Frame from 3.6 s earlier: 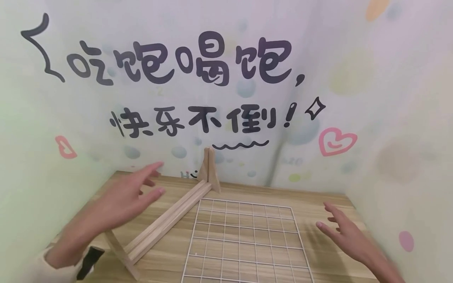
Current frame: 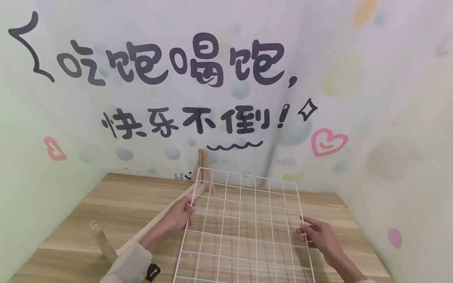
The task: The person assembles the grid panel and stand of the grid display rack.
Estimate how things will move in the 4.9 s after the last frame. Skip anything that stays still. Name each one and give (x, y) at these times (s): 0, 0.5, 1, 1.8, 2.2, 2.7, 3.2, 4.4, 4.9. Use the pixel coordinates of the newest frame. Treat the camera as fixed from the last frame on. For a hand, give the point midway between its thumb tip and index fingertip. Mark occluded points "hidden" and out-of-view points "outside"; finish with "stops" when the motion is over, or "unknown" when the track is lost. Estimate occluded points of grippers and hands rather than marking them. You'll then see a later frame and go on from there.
white wire grid panel: (246, 222) (247, 210) (248, 208) (250, 201) (249, 199) (251, 190) (249, 181) (256, 179) (259, 176)
left hand: (195, 207) (195, 194) (193, 186) (193, 181) (192, 178) (191, 174) (190, 168) (197, 166) (200, 165)
right hand: (301, 221) (302, 205) (306, 192) (309, 186) (309, 184) (309, 180) (281, 180) (250, 177) (250, 174)

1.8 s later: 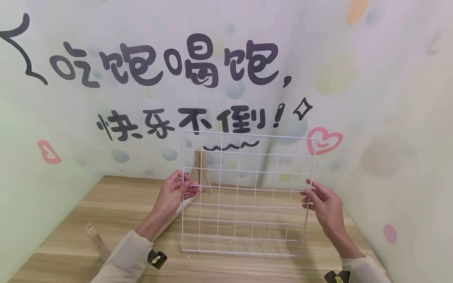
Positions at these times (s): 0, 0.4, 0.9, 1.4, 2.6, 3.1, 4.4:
white wire grid panel: (246, 201) (245, 198) (247, 190) (244, 181) (252, 179) (255, 176) (263, 176)
left hand: (190, 182) (189, 179) (188, 175) (186, 169) (193, 166) (196, 166) (190, 159)
right hand: (305, 185) (305, 183) (305, 179) (277, 180) (246, 177) (246, 174) (257, 172)

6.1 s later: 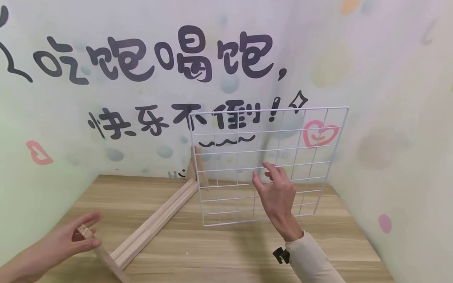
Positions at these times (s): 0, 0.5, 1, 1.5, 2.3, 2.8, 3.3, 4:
white wire grid panel: (265, 172) (264, 172) (266, 172) (269, 171) (273, 169) (274, 166) (275, 160) (275, 156)
wooden rack stand: (156, 222) (157, 221) (160, 222) (169, 219) (183, 212) (190, 207) (197, 204) (207, 204)
left hand: (99, 225) (102, 237) (102, 234) (108, 221) (124, 201) (134, 194) (144, 187) (156, 182)
right hand: (258, 168) (257, 168) (259, 167) (262, 167) (267, 164) (268, 163) (269, 157) (268, 151)

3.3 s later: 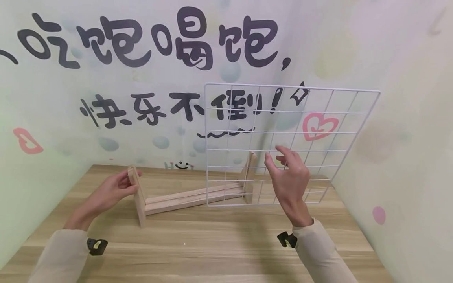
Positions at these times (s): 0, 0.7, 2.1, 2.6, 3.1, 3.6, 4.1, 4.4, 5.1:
white wire grid panel: (277, 154) (277, 149) (272, 138) (266, 127) (253, 113) (238, 104) (234, 98) (232, 99) (233, 102)
wooden rack stand: (196, 197) (206, 197) (217, 199) stops
left hand: (141, 179) (153, 174) (168, 170) (170, 170) stops
right hand: (270, 151) (270, 145) (265, 135) (259, 124) (248, 109) (234, 100) (228, 96) (225, 98) (230, 99)

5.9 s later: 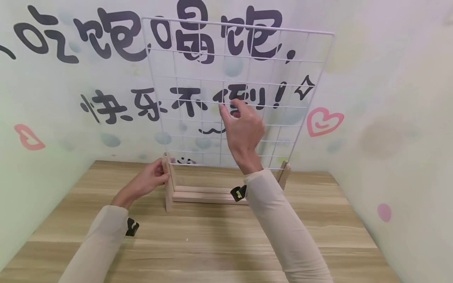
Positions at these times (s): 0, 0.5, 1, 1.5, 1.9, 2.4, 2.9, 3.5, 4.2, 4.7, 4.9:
white wire grid panel: (230, 105) (232, 111) (231, 114) (225, 120) (228, 127) (229, 129) (229, 130) (228, 129) (230, 132) (228, 139) (228, 141)
left hand: (171, 167) (172, 166) (171, 168) (171, 166) (172, 167) (166, 140) (172, 111) (170, 112) (171, 114) (170, 121) (170, 124)
right hand: (225, 103) (225, 109) (225, 111) (220, 118) (223, 125) (225, 126) (225, 127) (236, 129) (297, 121) (293, 127) (292, 129)

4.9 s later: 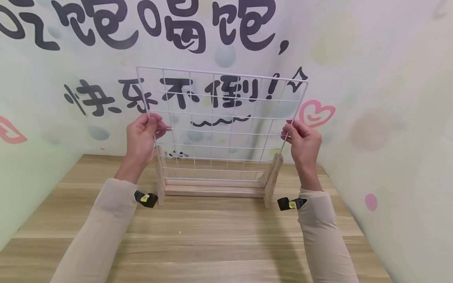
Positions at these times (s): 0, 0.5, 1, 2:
left hand: (160, 117) (161, 121) (162, 126) unknown

